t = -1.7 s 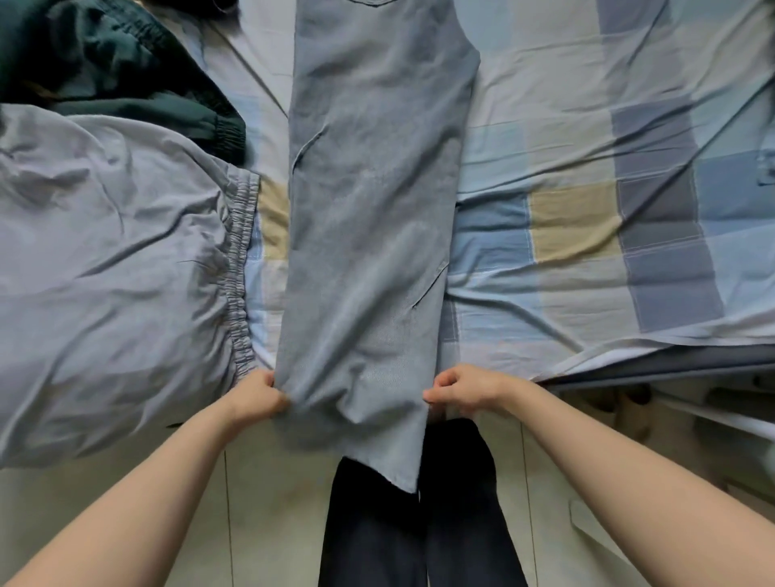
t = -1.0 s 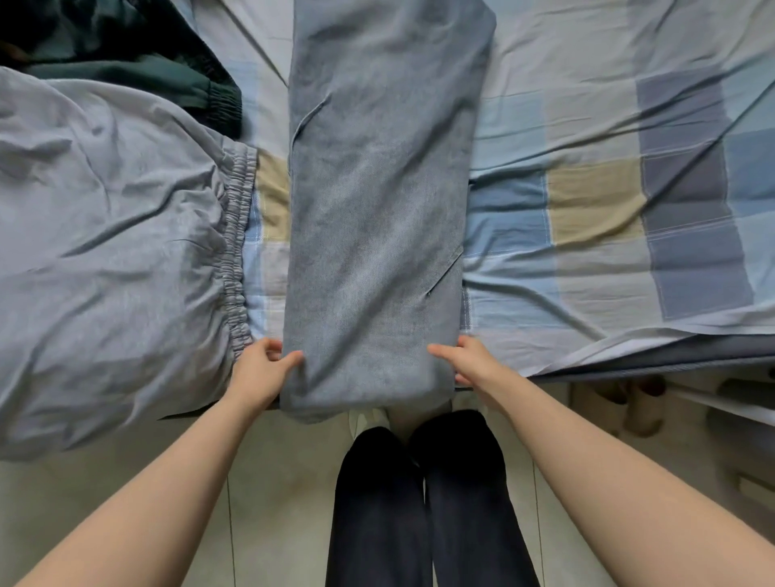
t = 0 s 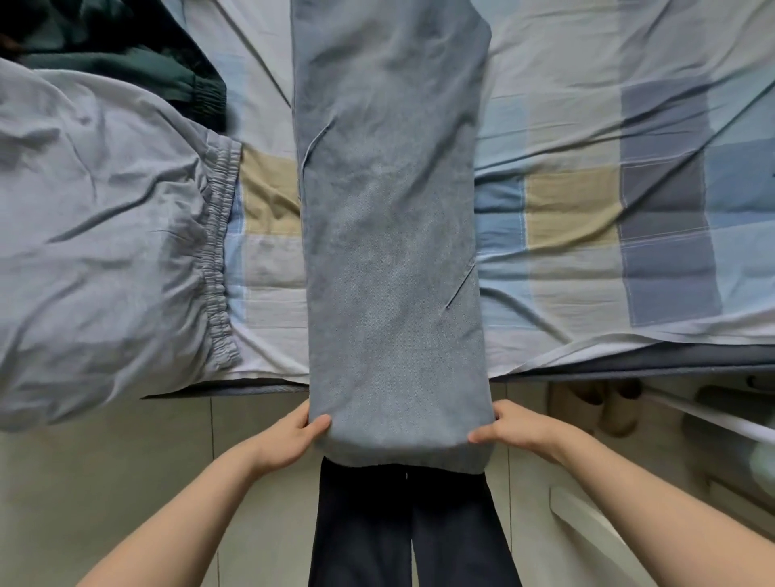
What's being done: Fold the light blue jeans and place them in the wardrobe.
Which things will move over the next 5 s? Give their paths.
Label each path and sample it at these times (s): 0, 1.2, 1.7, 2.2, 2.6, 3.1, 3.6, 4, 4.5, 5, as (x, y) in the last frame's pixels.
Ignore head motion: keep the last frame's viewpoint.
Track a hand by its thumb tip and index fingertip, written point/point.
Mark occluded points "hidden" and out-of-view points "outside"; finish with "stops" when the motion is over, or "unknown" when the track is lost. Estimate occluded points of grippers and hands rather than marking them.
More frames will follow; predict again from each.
light blue jeans: (390, 163) (387, 128) (388, 136) (409, 163) (426, 181) (398, 56) (392, 83) (394, 91) (393, 95) (399, 81)
left hand: (331, 422)/(336, 395) (331, 305)/(322, 302) (320, 326)/(315, 336) (353, 388)/(332, 393) (371, 460)/(336, 470) (278, 40)/(293, 74) (338, 230)/(323, 219) (342, 253)/(330, 243) (428, 108)/(415, 73) (430, 144)/(437, 141)
right hand: (473, 442)/(459, 427) (456, 276)/(471, 271) (466, 300)/(474, 307) (512, 339)/(525, 330) (569, 397)/(548, 366) outside (474, 209)/(488, 218) (481, 232)/(496, 227) (498, 103)/(501, 110) (488, 109)/(493, 111)

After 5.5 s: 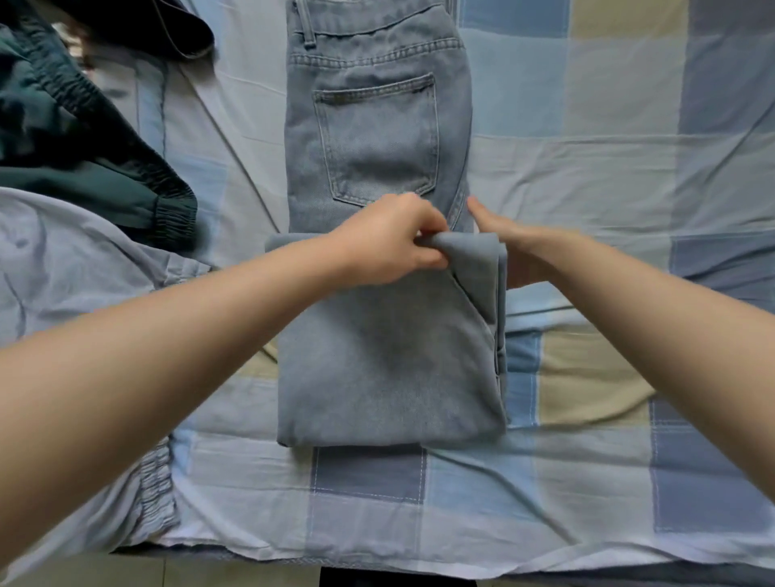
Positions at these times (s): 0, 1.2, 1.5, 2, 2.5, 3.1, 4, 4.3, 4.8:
light blue jeans: (381, 230) (383, 236) (389, 281) (378, 256) (377, 263) (377, 264) outside hidden hidden
left hand: (442, 261)/(420, 254) (313, 277)/(355, 267) (326, 340)/(369, 327) (311, 319)/(297, 310) (314, 322)/(263, 282) (339, 282)/(302, 250) outside/(346, 537) unknown
right hand: (465, 201)/(441, 269) (459, 260)/(422, 258) (482, 319)/(432, 308) (463, 263)/(461, 270) (468, 278)/(495, 231) (427, 268)/(450, 222) outside unknown

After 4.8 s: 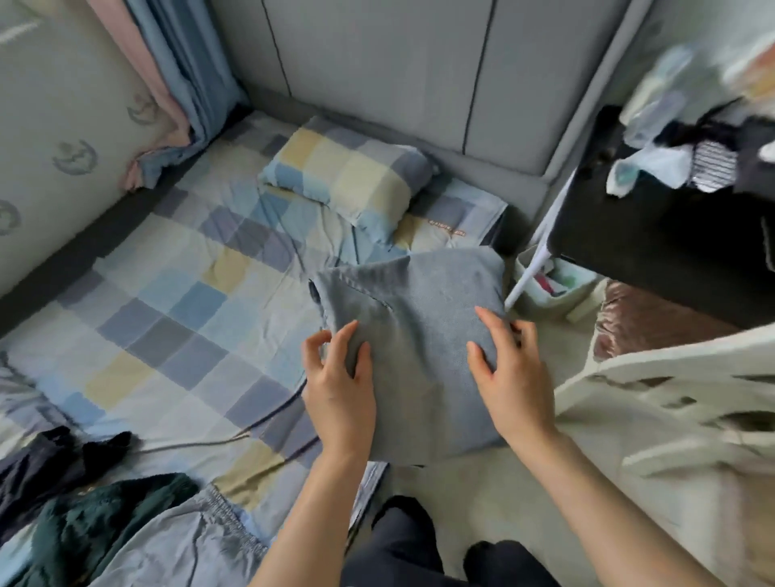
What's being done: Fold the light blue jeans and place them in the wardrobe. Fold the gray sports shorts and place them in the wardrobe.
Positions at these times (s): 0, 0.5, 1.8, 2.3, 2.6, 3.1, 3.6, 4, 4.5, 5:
light blue jeans: (418, 351) outside outside outside outside outside outside stops
left hand: (363, 345)/(357, 326) outside outside outside outside outside outside outside outside outside
right hand: (471, 346)/(477, 310) outside outside outside outside outside outside outside outside outside

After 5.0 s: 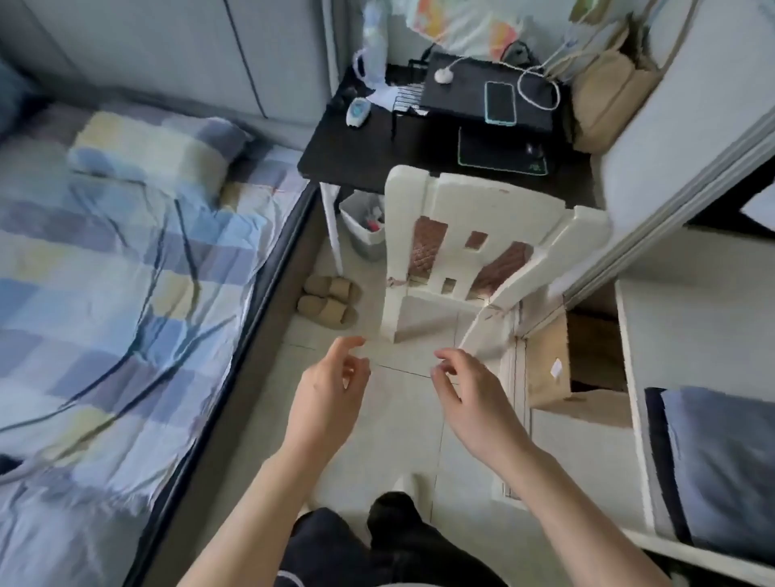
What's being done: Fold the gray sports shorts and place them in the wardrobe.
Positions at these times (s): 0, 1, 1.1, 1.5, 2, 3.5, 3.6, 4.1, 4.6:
gray sports shorts: (67, 539) (67, 539) (67, 539) (67, 539) outside outside outside outside (27, 336)
left hand: (361, 362)/(366, 343) outside outside outside (71, 497)/(81, 488) outside outside outside outside
right hand: (433, 367)/(433, 348) outside outside outside (15, 468)/(17, 461) outside outside outside outside

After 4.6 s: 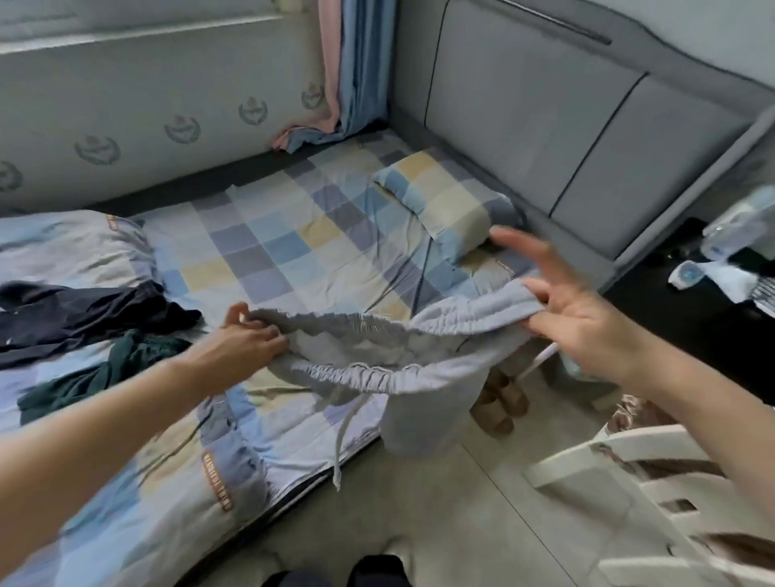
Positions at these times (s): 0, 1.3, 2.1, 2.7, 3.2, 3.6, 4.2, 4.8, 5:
gray sports shorts: (412, 369) (465, 211) (416, 210) (369, 290) (351, 302) (354, 350) (327, 321) stops
left hand: (261, 349)/(269, 355) (354, 181)/(342, 182) (309, 197)/(298, 183) (282, 330)/(282, 324) (256, 293)/(259, 300) (272, 340)/(274, 342) (288, 326)/(296, 303) (358, 367)/(360, 370) (360, 350)/(359, 351)
right hand: (519, 313)/(488, 232) (544, 178)/(549, 181) (471, 131)/(470, 135) (425, 226)/(420, 230) (371, 224)/(377, 230) (362, 278)/(357, 280) (337, 275)/(329, 274) (344, 332)/(325, 335) (355, 335)/(333, 337)

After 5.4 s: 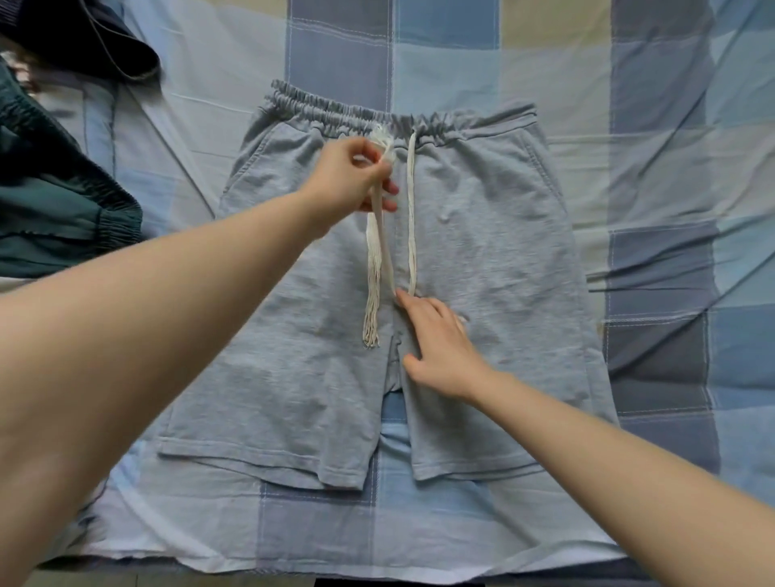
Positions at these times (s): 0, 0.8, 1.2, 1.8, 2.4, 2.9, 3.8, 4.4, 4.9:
gray sports shorts: (394, 290) (389, 294) (390, 299) (372, 294) (307, 313) (287, 305) (283, 296) (296, 305) (299, 314)
left hand: (389, 165)/(386, 169) (476, 395)/(500, 350) (524, 386)/(534, 377) (505, 411)/(527, 397) (270, 402)/(264, 386) (187, 420)/(173, 424) (176, 418)/(160, 409) (176, 413)/(185, 412) (334, 474)/(343, 443)
right hand: (407, 354)/(399, 288) (580, 404)/(603, 379) (554, 442)/(537, 435) (525, 202)/(530, 204) (337, 134)/(345, 139) (247, 173)/(250, 169) (396, 320)/(400, 301) (381, 444)/(390, 456) (383, 388)/(395, 379)

